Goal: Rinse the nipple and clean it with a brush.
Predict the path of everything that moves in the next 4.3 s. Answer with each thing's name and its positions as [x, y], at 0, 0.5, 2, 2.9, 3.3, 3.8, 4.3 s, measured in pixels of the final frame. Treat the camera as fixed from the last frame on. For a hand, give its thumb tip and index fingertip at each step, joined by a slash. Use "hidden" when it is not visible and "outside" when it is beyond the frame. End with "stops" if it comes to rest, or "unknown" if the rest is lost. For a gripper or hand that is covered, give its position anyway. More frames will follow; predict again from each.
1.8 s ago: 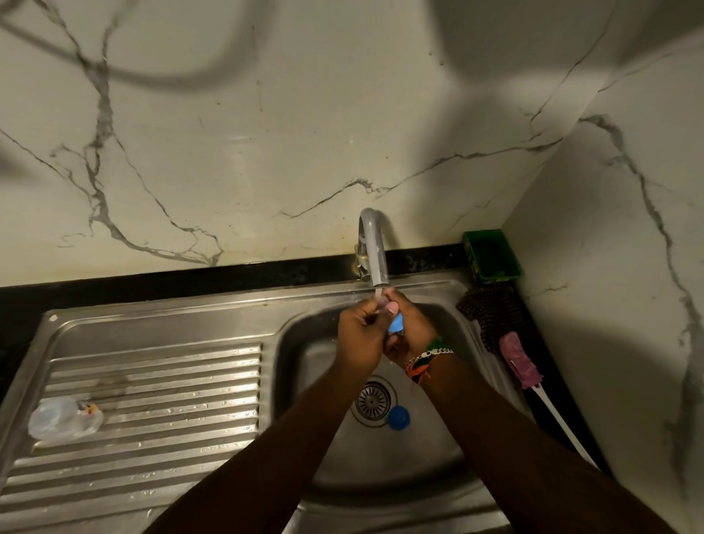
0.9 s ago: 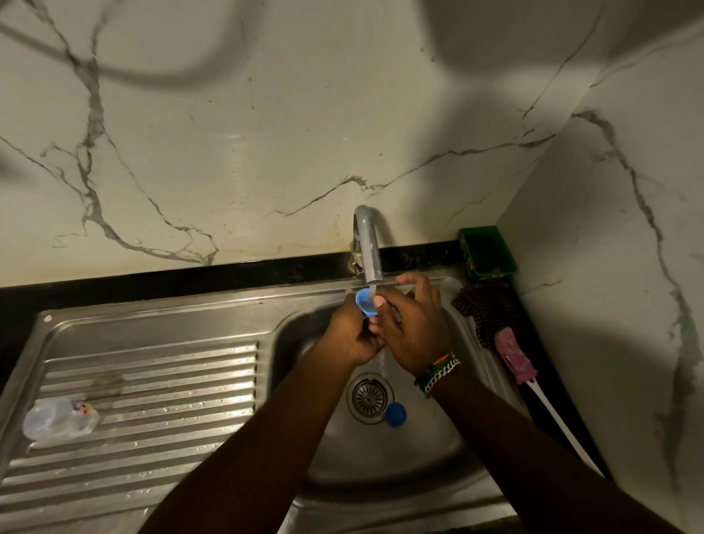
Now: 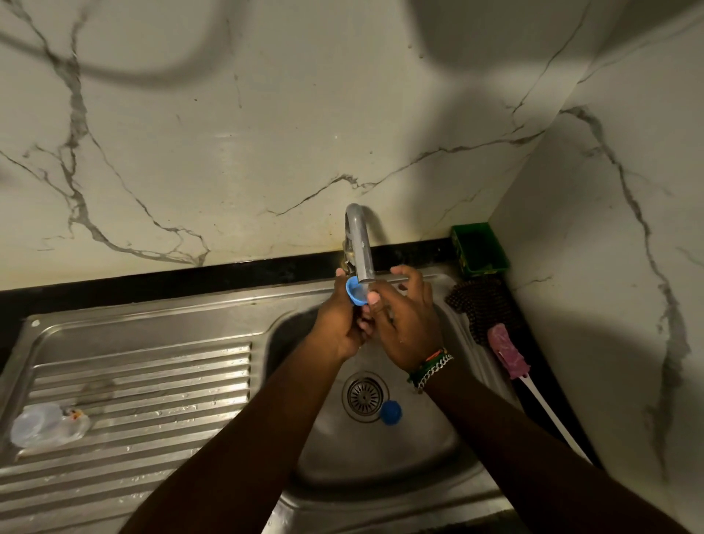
clear bottle nipple with light blue ring: [356, 291] [359, 294] [345, 314] [359, 305] [371, 322] [384, 337] [368, 344]
pink sponge brush with white handle: [524, 377] [524, 377] [524, 377] [524, 377] [524, 377] [506, 358] [509, 436]
left hand: [346, 269]/[378, 290] [351, 275]/[372, 292] [358, 316]/[341, 301] [351, 294]/[372, 302] [364, 311]/[363, 308] [378, 323]/[381, 328] [363, 326]/[366, 323]
right hand: [372, 294]/[368, 284] [372, 296]/[368, 288] [387, 334]/[383, 312] [359, 284]/[348, 263] [425, 318]/[432, 287] [493, 347]/[494, 333] [390, 353]/[374, 334]

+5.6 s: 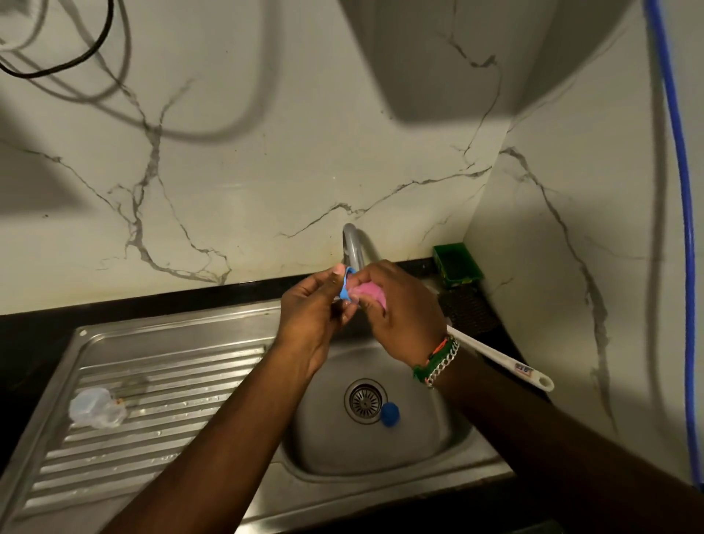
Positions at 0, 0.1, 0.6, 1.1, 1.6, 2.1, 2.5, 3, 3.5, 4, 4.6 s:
clear bottle nipple with light blue ring: [347, 284] [346, 293] [348, 289] [349, 301] [343, 292] [348, 299] [349, 293] [348, 299] [350, 290] [350, 293] [343, 288]
pink sponge brush with white handle: [440, 326] [439, 323] [448, 338] [450, 330] [453, 334] [452, 306] [453, 301] [448, 317] [390, 288] [389, 289] [395, 294]
left hand: [344, 270]/[352, 274] [345, 271]/[351, 276] [337, 275]/[352, 279] [337, 282]/[360, 290] [335, 282]/[360, 288] [341, 283]/[360, 289] [337, 279]/[353, 279] [335, 281]/[351, 281] [346, 289]/[342, 276] [334, 286]/[351, 281] [357, 286]/[361, 274]
right hand: [360, 290]/[353, 281] [363, 287]/[356, 279] [364, 303]/[356, 291] [366, 301]/[349, 274] [351, 288]/[342, 280] [356, 300]/[354, 295] [355, 290]/[348, 289] [347, 293]/[341, 290] [371, 278]/[363, 274] [363, 281]/[362, 278] [374, 286]/[371, 273]

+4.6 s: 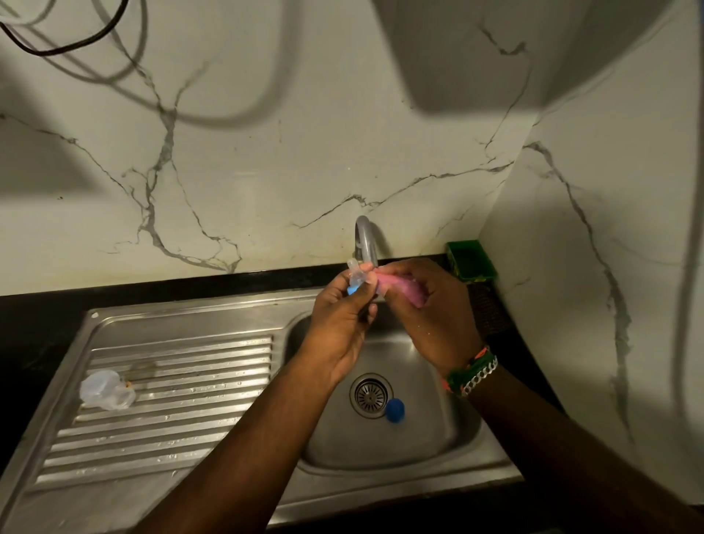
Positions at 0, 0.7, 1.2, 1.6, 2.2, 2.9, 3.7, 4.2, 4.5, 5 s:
clear bottle nipple with light blue ring: [356, 283] [378, 283] [374, 282] [366, 280] [371, 296] [365, 300] [365, 285] [369, 287] [376, 292] [381, 302]
pink sponge brush with white handle: [412, 292] [415, 283] [409, 283] [408, 294] [454, 337] [433, 327] [446, 343] [410, 310] [418, 304] [423, 301]
left hand: [371, 281]/[375, 269] [361, 274]/[379, 266] [365, 268]/[379, 271] [358, 250]/[380, 276] [348, 263]/[376, 279] [346, 264]/[377, 296] [341, 262]/[390, 287] [357, 256]/[402, 286] [370, 255]/[402, 290] [355, 271]/[402, 304]
right hand: [389, 282]/[386, 269] [389, 276]/[387, 273] [385, 273]/[385, 271] [379, 279]/[381, 274] [381, 297]/[380, 287] [388, 275]/[381, 283] [377, 297]/[378, 289] [382, 296]/[383, 286] [392, 293]/[391, 282] [395, 290]/[398, 278]

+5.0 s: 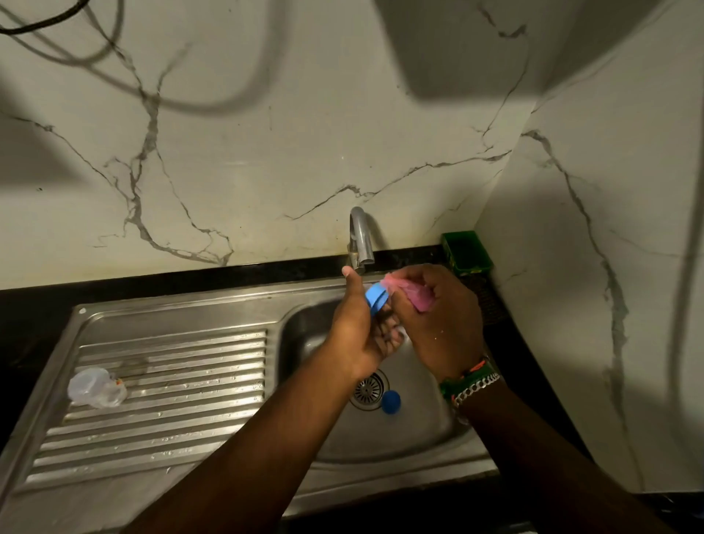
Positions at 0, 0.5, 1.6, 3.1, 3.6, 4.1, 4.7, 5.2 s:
clear bottle nipple with light blue ring: [376, 296] [380, 293] [366, 297] [371, 303] [358, 289] [365, 285] [371, 288] [365, 293]
pink sponge brush with white handle: [420, 297] [463, 335] [461, 311] [490, 319] [491, 337] stops
left hand: [349, 264]/[398, 298] [379, 274]/[395, 283] [370, 268]/[380, 286] [365, 294]/[379, 305] [360, 284]/[371, 289] [363, 281]/[374, 286] [359, 276]/[374, 284] [365, 282]/[364, 284]
right hand: [391, 284]/[393, 272] [388, 297]/[389, 285] [372, 294]/[373, 294] [472, 331]/[470, 312] [345, 282]/[352, 262] [380, 288]/[371, 284] [379, 295]/[371, 283] [368, 278]/[362, 290]

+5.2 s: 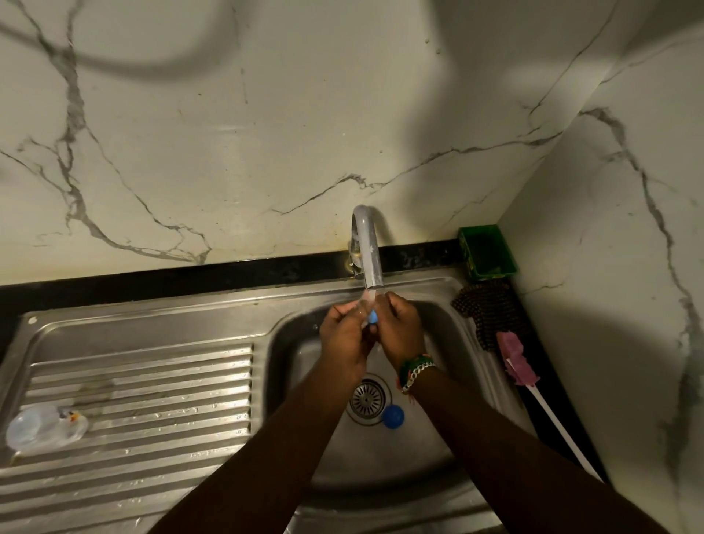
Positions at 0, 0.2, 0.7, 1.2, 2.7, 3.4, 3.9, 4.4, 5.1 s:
clear bottle nipple with light blue ring: [370, 315] [368, 310] [360, 294] [366, 311] [372, 316] [371, 318] [365, 320] [367, 320] [373, 316]
left hand: [370, 302]/[368, 303] [370, 307]/[364, 296] [345, 293]/[360, 296] [359, 290]/[382, 304] [370, 306]/[378, 300] [356, 301]/[378, 313] [364, 301]/[382, 329] [367, 301]/[386, 326] [365, 298]/[388, 319]
right hand: [374, 297]/[366, 311] [364, 298]/[362, 306] [363, 307]/[355, 304] [377, 319]/[372, 309] [376, 300]/[369, 314] [386, 318]/[373, 317] [356, 256]/[351, 262] [360, 285]/[352, 263] [396, 316]/[384, 305]

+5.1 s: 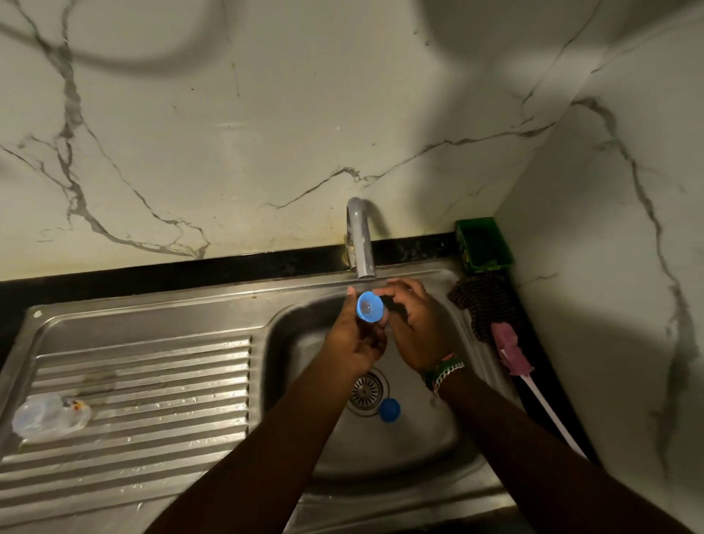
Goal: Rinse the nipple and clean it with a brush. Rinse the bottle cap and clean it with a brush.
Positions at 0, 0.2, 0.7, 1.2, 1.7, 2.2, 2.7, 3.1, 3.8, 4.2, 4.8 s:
clear bottle nipple with light blue ring: [370, 307] [375, 311] [371, 314] [359, 323] [368, 331] [164, 390] [130, 407] stops
dark blue bottle cap: [389, 410] [389, 410] [389, 410] [389, 410] [389, 410] hidden hidden hidden [383, 409] [375, 360] [361, 296]
left hand: [360, 289]/[383, 310] [363, 292]/[388, 316] [371, 303]/[369, 311] [376, 326]/[361, 312] [281, 334]/[280, 338] [216, 439]/[174, 426] [209, 439]/[171, 430] [212, 442]/[177, 423] [313, 437]/[285, 397] [389, 363]/[365, 349] [379, 309]/[362, 284]
right hand: [390, 307]/[379, 296] [388, 319]/[376, 304] [375, 342]/[366, 321] [373, 335]/[377, 313] [348, 342]/[356, 324] [158, 413]/[142, 397] [131, 424]/[109, 411] [235, 389]/[224, 370] [379, 411]/[378, 396] [393, 342]/[376, 351] [352, 283]/[347, 257]

